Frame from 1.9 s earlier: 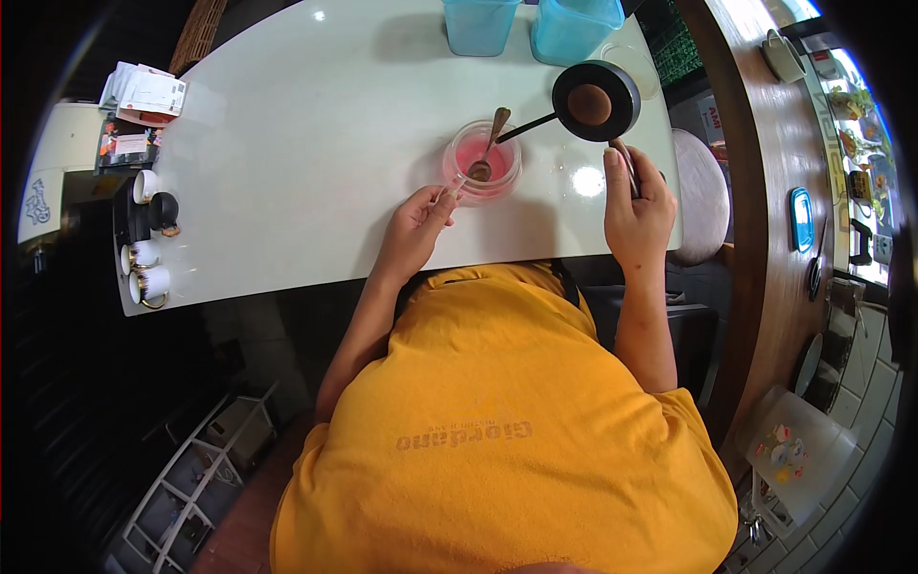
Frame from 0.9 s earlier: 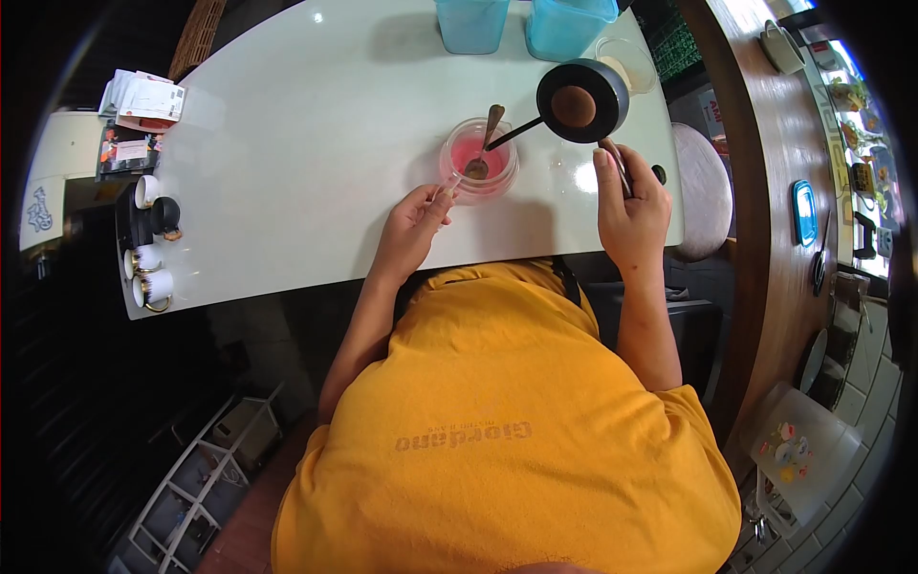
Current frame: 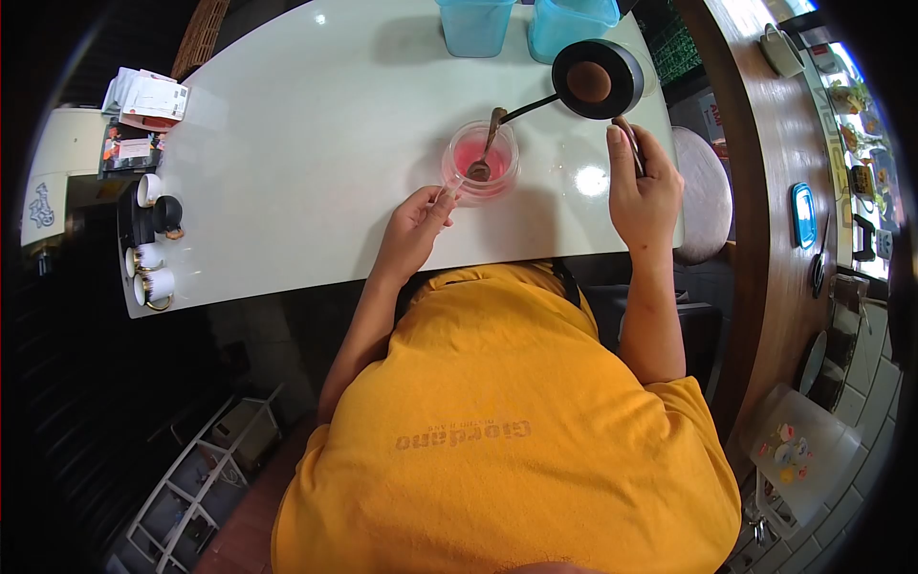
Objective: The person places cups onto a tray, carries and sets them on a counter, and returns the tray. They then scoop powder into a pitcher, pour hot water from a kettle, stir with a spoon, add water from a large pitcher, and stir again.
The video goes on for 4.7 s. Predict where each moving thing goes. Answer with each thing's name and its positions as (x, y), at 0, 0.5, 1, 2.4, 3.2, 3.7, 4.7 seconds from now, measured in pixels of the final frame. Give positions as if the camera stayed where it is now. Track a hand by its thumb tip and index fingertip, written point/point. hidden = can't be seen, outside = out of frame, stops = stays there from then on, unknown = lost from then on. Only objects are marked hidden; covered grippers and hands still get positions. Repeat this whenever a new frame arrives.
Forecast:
black gooseneck kettle: (597, 79) (587, 77) (578, 86) (584, 82) (600, 113) (618, 147) (606, 142)
small glass pitcher: (480, 161) (481, 161) (481, 161) (482, 161) (481, 162) (478, 163) (478, 180)
left hand: (447, 195)/(458, 199) (449, 196)/(455, 199) (449, 196)/(455, 199) (450, 195)/(455, 198) (450, 195)/(461, 201) (449, 192)/(449, 215) (431, 215)/(428, 240)
right hand: (617, 132)/(621, 127) (605, 130)/(611, 125) (597, 137)/(605, 134) (603, 137)/(610, 132) (613, 163)/(615, 159) (629, 178)/(611, 191) (522, 169)/(536, 134)

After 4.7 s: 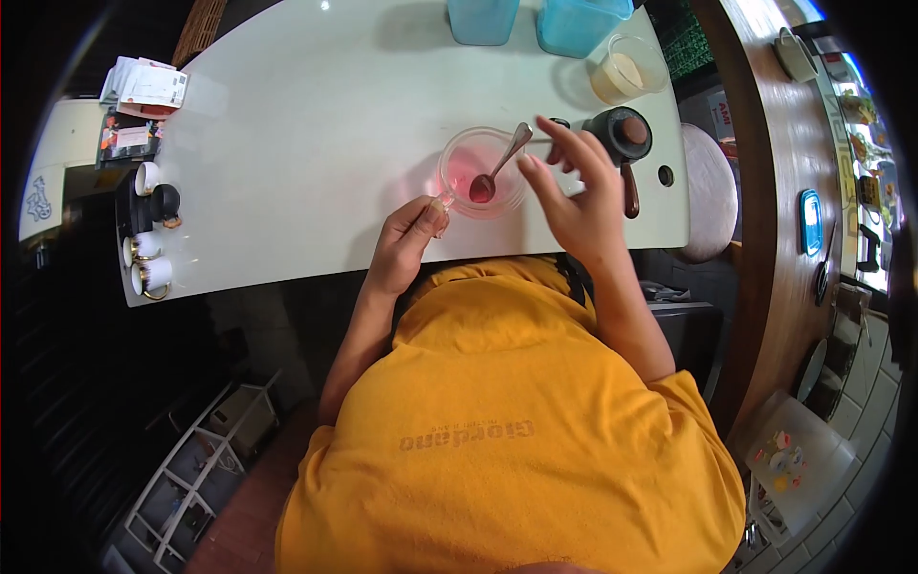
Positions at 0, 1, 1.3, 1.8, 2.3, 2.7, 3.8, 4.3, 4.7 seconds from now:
small glass pitcher: (482, 172) (466, 173) (462, 168) (459, 167) (459, 168) (453, 168) (440, 168) (434, 169) (432, 170)
metal spoon: (501, 164) (466, 162) (459, 156) (464, 176) (453, 159) (448, 147) (453, 145) (474, 171) (462, 168)
right hand: (529, 163)/(544, 127) (479, 159)/(476, 146) (477, 155)/(474, 142) (480, 170)/(473, 158) (481, 168)/(474, 159) (479, 162)/(465, 148) (480, 165)/(474, 150) (488, 161)/(486, 155) (477, 174)/(477, 163)

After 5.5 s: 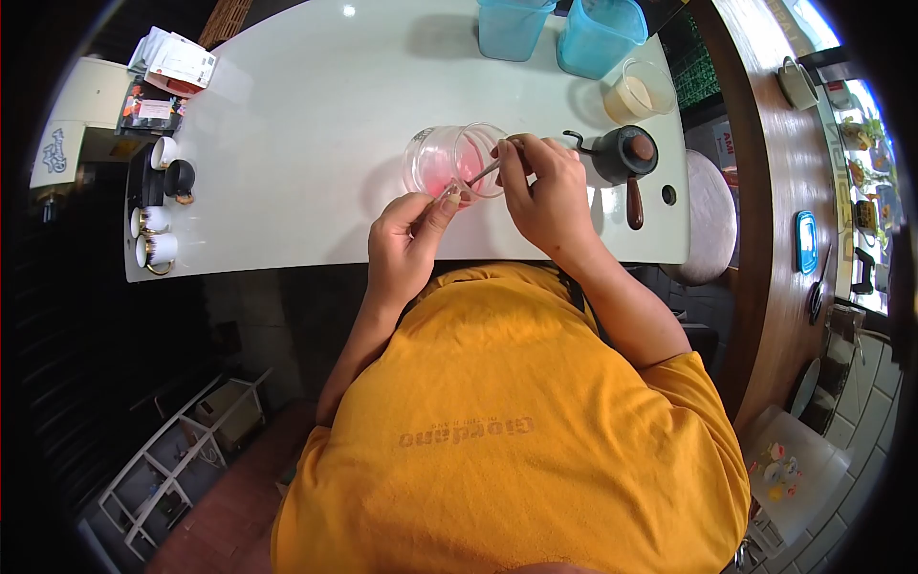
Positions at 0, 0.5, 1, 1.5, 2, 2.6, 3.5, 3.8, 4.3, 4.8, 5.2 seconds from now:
small glass pitcher: (452, 165) (448, 162) (452, 157) (453, 153) (452, 148) (454, 142) (412, 152) (393, 161) (374, 186) (479, 227) (637, 365)
metal spoon: (485, 172) (473, 150) (472, 144) (486, 153) (483, 141) (478, 156) (573, 183) stops
left hand: (453, 199)/(445, 220) (449, 200)/(443, 218) (452, 197)/(444, 215) (433, 183)/(436, 213) (409, 172)/(412, 206) (410, 165)/(411, 196) (372, 171)/(364, 204) (348, 183)/(341, 214) (331, 205)/(325, 230) (413, 220)/(392, 251) (589, 347)/(552, 364)
right hand: (500, 162)/(503, 160) (488, 170)/(481, 158) (490, 165)/(484, 151) (513, 140)/(510, 140) (506, 205)/(510, 179) (528, 208)/(525, 190) (586, 218)/(589, 213) (575, 220)/(580, 219) (575, 222)/(583, 219) (662, 319)/(662, 319) (750, 541)/(750, 541)

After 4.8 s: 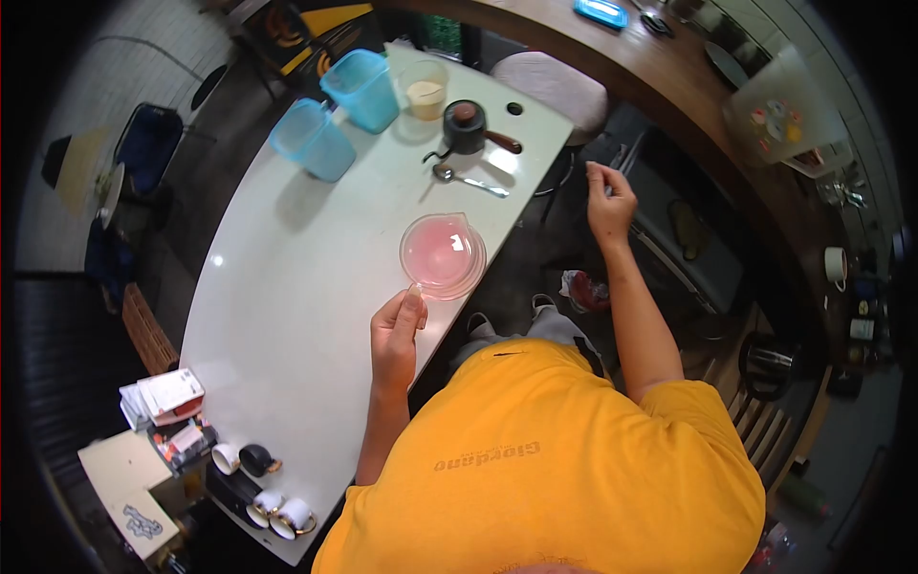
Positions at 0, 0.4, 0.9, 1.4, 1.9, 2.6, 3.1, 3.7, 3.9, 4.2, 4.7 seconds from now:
small glass pitcher: (442, 255) (599, 201) (659, 192) (626, 207) (556, 226) (540, 244) (548, 253) (556, 258) (556, 257) (561, 258) (557, 249)
large plastic pitcher with flower print: (782, 115) (787, 113) (784, 106) (754, 109) (689, 137) (652, 135) (651, 145) (657, 147) (660, 148) stops
left hand: (410, 293)/(421, 322) (559, 227)/(561, 261) (635, 221)/(635, 251) (599, 240)/(601, 274) (534, 266)/(541, 299) (530, 286)/(544, 293) (537, 287)/(545, 321) (546, 294)/(556, 308) (547, 296)/(557, 301) (549, 289)/(553, 321) (548, 287)/(557, 289)
right hand: (594, 167)/(595, 167) (826, 173)/(828, 174) (849, 148)/(825, 143) unknown

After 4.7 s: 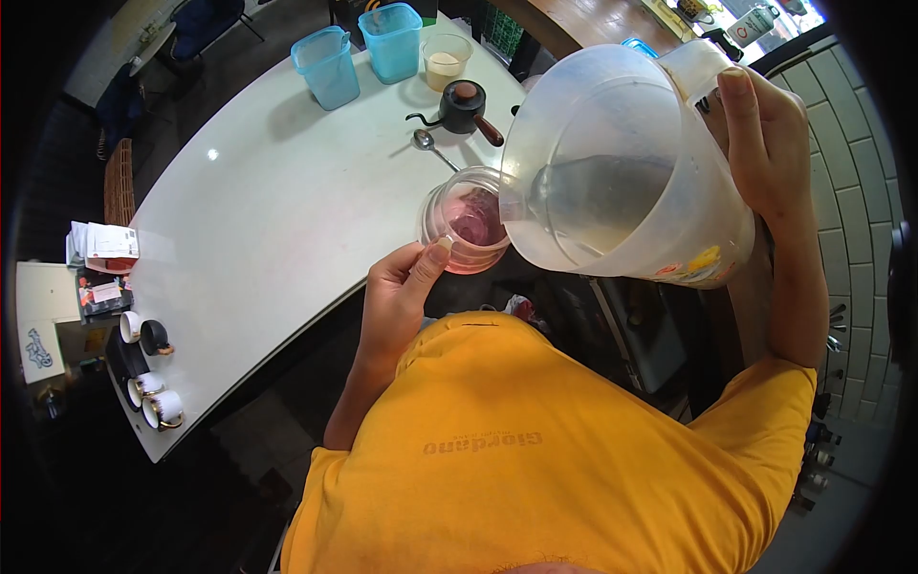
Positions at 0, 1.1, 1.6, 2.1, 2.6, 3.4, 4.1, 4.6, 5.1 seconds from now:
left hand: (440, 250)/(454, 262) (456, 240)/(460, 266) (453, 236)/(444, 276) (450, 240)/(443, 278) (439, 244)/(438, 279) (442, 243)/(432, 281) (447, 237)/(438, 275) stops

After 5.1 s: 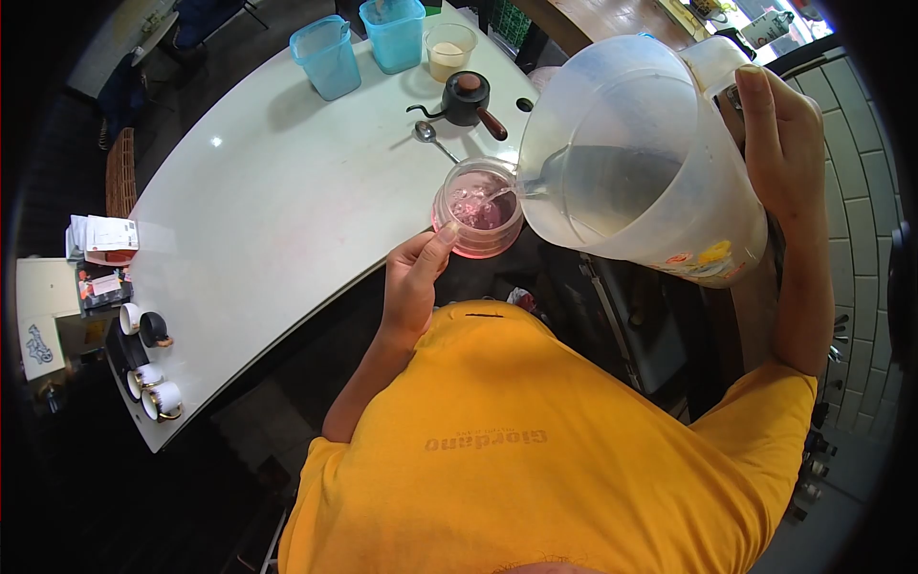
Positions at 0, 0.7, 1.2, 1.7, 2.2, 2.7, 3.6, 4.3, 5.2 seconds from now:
small glass pitcher: (479, 208) (482, 207) (484, 205) (485, 204) (489, 206) (491, 208) (502, 206) (544, 184) (580, 199)
large plastic pitcher with flower print: (643, 158) (640, 156) (642, 153) (643, 152) (645, 155) (647, 159) (659, 176) (779, 202) (789, 211)
left hand: (445, 231)/(437, 270) (452, 232)/(440, 272) (455, 229)/(445, 268) (458, 228)/(445, 267) (459, 229)/(457, 266) (464, 230)/(451, 269) (466, 228)/(451, 267) (493, 194)/(473, 239) (539, 205)/(516, 244)
right hand: (744, 68)/(737, 108) (741, 64)/(738, 106) (742, 62)/(735, 99) (742, 65)/(732, 96) (741, 70)/(734, 101) (745, 75)/(732, 101) (791, 126)/(757, 139) (863, 273)/(833, 254) (839, 290)/(822, 270)

